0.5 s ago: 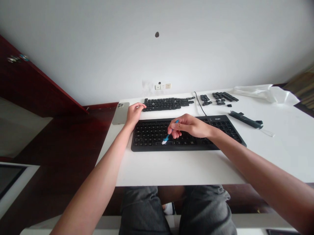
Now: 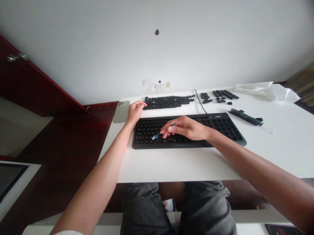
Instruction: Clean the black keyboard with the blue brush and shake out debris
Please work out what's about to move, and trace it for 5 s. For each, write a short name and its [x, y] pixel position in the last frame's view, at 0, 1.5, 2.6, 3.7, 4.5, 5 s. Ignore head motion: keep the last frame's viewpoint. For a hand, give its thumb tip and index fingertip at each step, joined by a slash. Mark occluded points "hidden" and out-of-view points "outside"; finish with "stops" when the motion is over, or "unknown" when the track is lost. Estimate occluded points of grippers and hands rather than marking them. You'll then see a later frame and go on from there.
small blue brush: [163, 133] [175, 104] [176, 135] [167, 132] [159, 137] [160, 138]
right hand: [169, 130]/[162, 134] [179, 106]/[173, 107] [180, 132]/[176, 136] [172, 133]/[166, 132] [168, 135]/[160, 137] [168, 136]/[161, 137]

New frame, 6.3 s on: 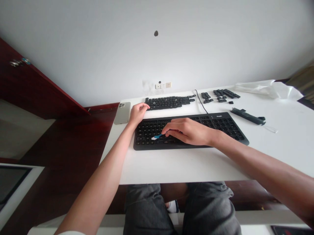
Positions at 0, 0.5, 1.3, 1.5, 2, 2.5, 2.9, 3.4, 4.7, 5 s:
small blue brush: [162, 134] [162, 137] [163, 139] [157, 143] [152, 143] [161, 124] [171, 112] [167, 131] [166, 138] [170, 129]
right hand: [169, 133]/[162, 135] [170, 135]/[162, 137] [170, 138]/[162, 140] [167, 141]/[158, 143] [163, 142]/[153, 144] [172, 126]/[163, 125] [180, 114]/[172, 113] [172, 129]/[169, 134] [171, 136]/[174, 143] [177, 127]/[173, 130]

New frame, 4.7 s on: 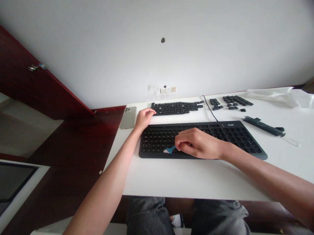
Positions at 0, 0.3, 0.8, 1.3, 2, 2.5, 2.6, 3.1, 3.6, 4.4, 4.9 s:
small blue brush: [174, 148] [178, 138] [181, 143] [183, 142] [179, 143] [179, 146] [176, 146] [170, 148] [171, 143] [182, 148] [175, 150]
right hand: [180, 145]/[182, 153] [186, 136]/[182, 139] [189, 137]/[187, 142] [189, 138]/[187, 143] [189, 138]/[186, 144] [186, 141]/[185, 148] [184, 141]/[184, 147] [177, 147]/[177, 152] [177, 145]/[178, 151] [183, 140]/[188, 147] [181, 145]/[186, 153]

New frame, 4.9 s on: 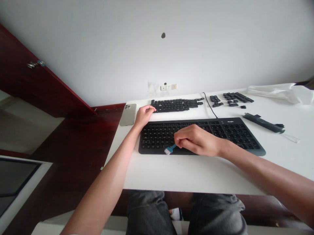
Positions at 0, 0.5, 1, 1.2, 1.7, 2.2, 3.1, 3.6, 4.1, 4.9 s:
small blue brush: [174, 146] [160, 148] [149, 143] [147, 151] [152, 144] [165, 144] [177, 148] [164, 142] [162, 138] [154, 137]
right hand: [180, 141]/[185, 149] [167, 144]/[165, 150] [158, 138]/[149, 144] [155, 144]/[149, 153] [165, 137]/[156, 145] [173, 138]/[166, 146] [180, 139]/[174, 149] [172, 135]/[165, 144] [166, 133]/[161, 141] [161, 132]/[155, 137]

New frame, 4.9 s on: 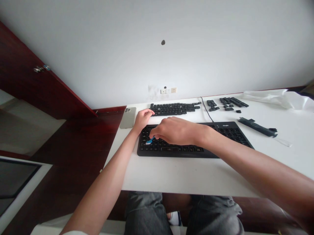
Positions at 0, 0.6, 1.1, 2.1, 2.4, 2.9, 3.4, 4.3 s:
small blue brush: [152, 140] [144, 138] [172, 142] [165, 141] [182, 114] [241, 123] [282, 101] [277, 107]
black keyboard: [194, 140] [194, 140] [194, 140] [194, 140] [194, 140] [192, 142] [197, 125] [198, 129]
left hand: [151, 113]/[155, 114] [151, 113]/[154, 115] [152, 113]/[155, 114] [152, 113]/[154, 115] [152, 112]/[154, 114] [153, 124]/[146, 120] [137, 107]/[144, 114] [138, 115]/[144, 120]
right hand: [159, 135]/[153, 139] [154, 134]/[146, 136] [180, 134]/[173, 142] [172, 133]/[165, 142] [193, 114]/[182, 112] [245, 130]/[239, 129] [261, 106]/[260, 108] [266, 109]/[265, 112]

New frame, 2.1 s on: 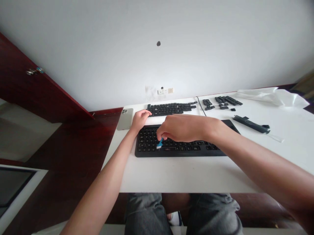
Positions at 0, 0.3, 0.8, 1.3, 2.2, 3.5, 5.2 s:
small blue brush: [161, 142] [179, 114] [238, 121] [278, 98] [273, 105] [283, 106] hidden
black keyboard: [189, 139] [189, 139] [190, 143] [194, 126] [195, 130] stops
left hand: [148, 114]/[151, 116] [148, 114]/[151, 116] [150, 125]/[143, 122] [133, 109]/[140, 115] [135, 117]/[140, 122] [128, 125]/[134, 131] [130, 125]/[133, 132]
right hand: [169, 134]/[162, 143] [188, 114]/[178, 113] [239, 128]/[233, 127] [252, 104]/[252, 106] [257, 106]/[257, 110] [262, 107]/[261, 115] unknown

